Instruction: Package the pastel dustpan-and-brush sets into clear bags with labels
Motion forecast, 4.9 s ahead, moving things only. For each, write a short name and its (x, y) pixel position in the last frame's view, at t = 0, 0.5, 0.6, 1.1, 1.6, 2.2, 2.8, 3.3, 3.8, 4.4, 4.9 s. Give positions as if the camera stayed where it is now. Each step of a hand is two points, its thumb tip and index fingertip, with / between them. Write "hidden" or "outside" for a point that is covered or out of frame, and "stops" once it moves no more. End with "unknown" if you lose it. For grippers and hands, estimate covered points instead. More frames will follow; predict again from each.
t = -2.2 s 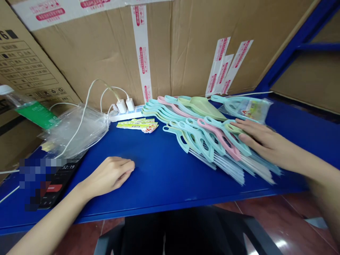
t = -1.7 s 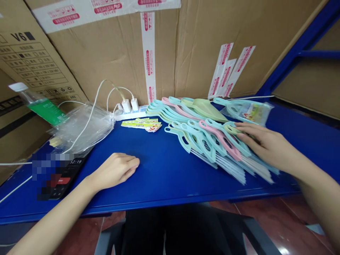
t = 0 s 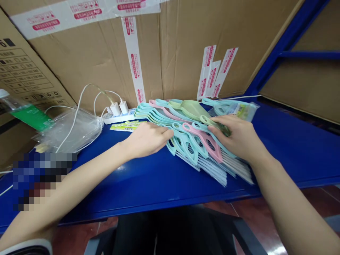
green hand brush with grey bristles: (223, 129) (222, 132) (223, 131) (221, 128) (222, 129) (186, 118) (149, 145) (140, 171) stops
green dustpan: (193, 109) (197, 110) (198, 110) (198, 107) (178, 102) (137, 141) (142, 180) (136, 180) stops
left hand: (165, 136)/(162, 140) (184, 111)/(186, 112) (186, 112)/(190, 115) (187, 108)/(186, 113) (160, 109)/(162, 114) (114, 156)/(124, 157) (122, 178)/(123, 183) (112, 153)/(112, 160) (115, 157)/(118, 164) (117, 160)/(122, 165) (118, 160)/(121, 167)
right hand: (208, 126)/(203, 126) (208, 129)/(203, 127) (209, 129)/(202, 127) (208, 126)/(202, 126) (209, 126)/(200, 123) (168, 136)/(159, 137) (121, 162)/(120, 163) (122, 165)/(117, 161) (125, 179)/(123, 157) (126, 178)/(123, 157) (128, 176)/(123, 157)

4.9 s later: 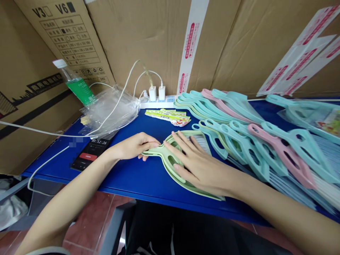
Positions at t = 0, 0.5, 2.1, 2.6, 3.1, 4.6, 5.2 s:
green hand brush with grey bristles: (181, 160) (180, 160) (165, 160) stops
green dustpan: (178, 171) (178, 171) (166, 166) (166, 166) stops
yellow-green paper label: hidden hidden hidden (179, 119) hidden (179, 161) (179, 160)
left hand: (163, 146)/(161, 154) (161, 147)/(162, 155) (146, 149)/(140, 153) (146, 149)/(141, 153) (147, 149)/(141, 153) (146, 148)/(141, 150) (145, 149)/(140, 150)
right hand: (171, 165)/(162, 144) (171, 164)/(160, 145) (190, 122)/(184, 126) (193, 115)/(189, 125) unknown

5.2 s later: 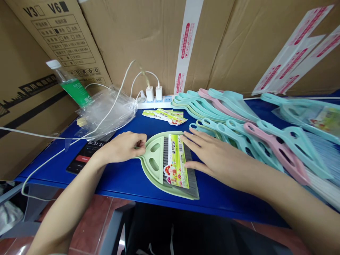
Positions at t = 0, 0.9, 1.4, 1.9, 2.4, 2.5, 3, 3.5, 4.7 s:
green hand brush with grey bristles: (164, 159) (163, 159) (164, 159) (164, 159) (167, 161) (168, 161) (167, 152) (172, 154) (188, 134)
green dustpan: (166, 165) (166, 165) (166, 165) (167, 165) (170, 167) (170, 167) (170, 158) (175, 160) (190, 140)
yellow-green paper label: (177, 161) (177, 161) (177, 161) (177, 161) (181, 162) (182, 162) (182, 154) (187, 155) (205, 136)
left hand: (142, 150)/(138, 151) (148, 136)/(144, 143) (144, 137)/(139, 143) (152, 139)/(147, 143) (156, 140)/(153, 145) (156, 140)/(154, 145) (156, 136)/(154, 140) (154, 132)/(154, 138) (136, 144)/(142, 152)
right hand: (181, 165)/(176, 139) (187, 154)/(182, 135) (204, 136)/(188, 127) (202, 143)/(185, 140) (213, 141)/(193, 140) (213, 140)/(194, 138) (197, 139)/(188, 117) (191, 156)/(185, 128) (206, 135)/(207, 111)

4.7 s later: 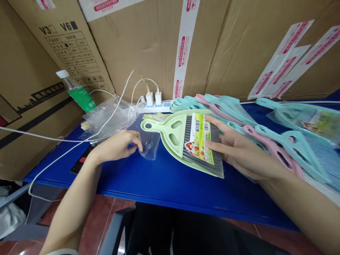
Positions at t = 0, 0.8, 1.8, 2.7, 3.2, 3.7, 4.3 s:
green hand brush with grey bristles: (185, 137) (187, 142) (176, 148) (169, 149) (169, 149) (157, 148) (155, 149)
green dustpan: (187, 142) (190, 147) (178, 153) (171, 153) (170, 153) (158, 152) (157, 153)
yellow-green paper label: (200, 139) (203, 142) (189, 148) (180, 148) (180, 149) (166, 149) (165, 152)
clear plastic bag: (139, 142) (136, 146) (151, 146) (161, 152) (161, 152) (162, 155) (161, 156)
left hand: (136, 146)/(142, 154) (147, 147)/(146, 151) (137, 128)/(140, 132) (136, 138)/(137, 142) (134, 138)/(137, 141) (122, 136)/(126, 138) (130, 131)/(134, 132)
right hand: (200, 138)/(203, 116) (198, 146)/(201, 117) (189, 149)/(191, 126) (186, 152)/(183, 128) (184, 155)/(177, 132) (184, 155)/(180, 135) (188, 155)/(177, 140)

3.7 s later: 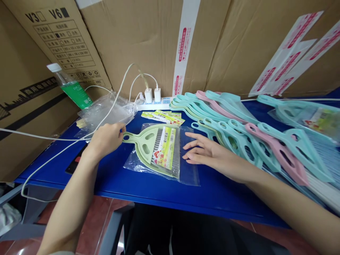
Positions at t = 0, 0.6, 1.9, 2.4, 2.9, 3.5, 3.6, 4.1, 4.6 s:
green hand brush with grey bristles: (156, 147) (154, 148) (161, 144) (164, 137) (165, 138) (165, 137) (165, 137) (165, 137) (165, 141)
green dustpan: (157, 151) (156, 152) (162, 147) (165, 141) (165, 140) (165, 140) (165, 140) (165, 140) (166, 144)
yellow-green paper label: (166, 147) (164, 150) (167, 154) (167, 146) (169, 146) (170, 145) (170, 146) (170, 145) (169, 150)
clear plastic bag: (161, 154) (160, 155) (167, 162) (168, 153) (168, 153) (169, 153) (169, 153) (169, 153) (169, 156)
left hand: (119, 134)/(123, 137) (128, 129)/(132, 130) (149, 176)/(157, 196) (141, 153)/(144, 170) (158, 163)/(164, 160) (163, 163)/(161, 163) (163, 161)/(161, 162) (164, 158)/(159, 162) (159, 167)/(156, 169)
right hand: (185, 155)/(180, 133) (188, 154)/(177, 139) (194, 143)/(184, 143) (199, 145)/(197, 154) (195, 146)/(192, 152) (198, 143)/(195, 152) (198, 143)/(195, 152) (192, 146)/(191, 152) (193, 154)/(194, 163)

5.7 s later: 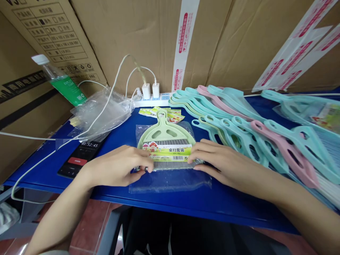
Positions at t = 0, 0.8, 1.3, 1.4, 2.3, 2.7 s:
clear plastic bag: (169, 159) (168, 154) (167, 148) (168, 148) (171, 148) (171, 148)
left hand: (143, 171)/(149, 179) (139, 185)/(150, 176) (150, 171)/(147, 166) (152, 172)/(150, 164) (146, 155)/(145, 158) (140, 153)/(149, 154)
right hand: (193, 163)/(188, 168) (194, 170)/(194, 173) (194, 157)/(200, 169) (194, 156)/(200, 168) (195, 154)/(200, 153) (195, 153)/(199, 150)

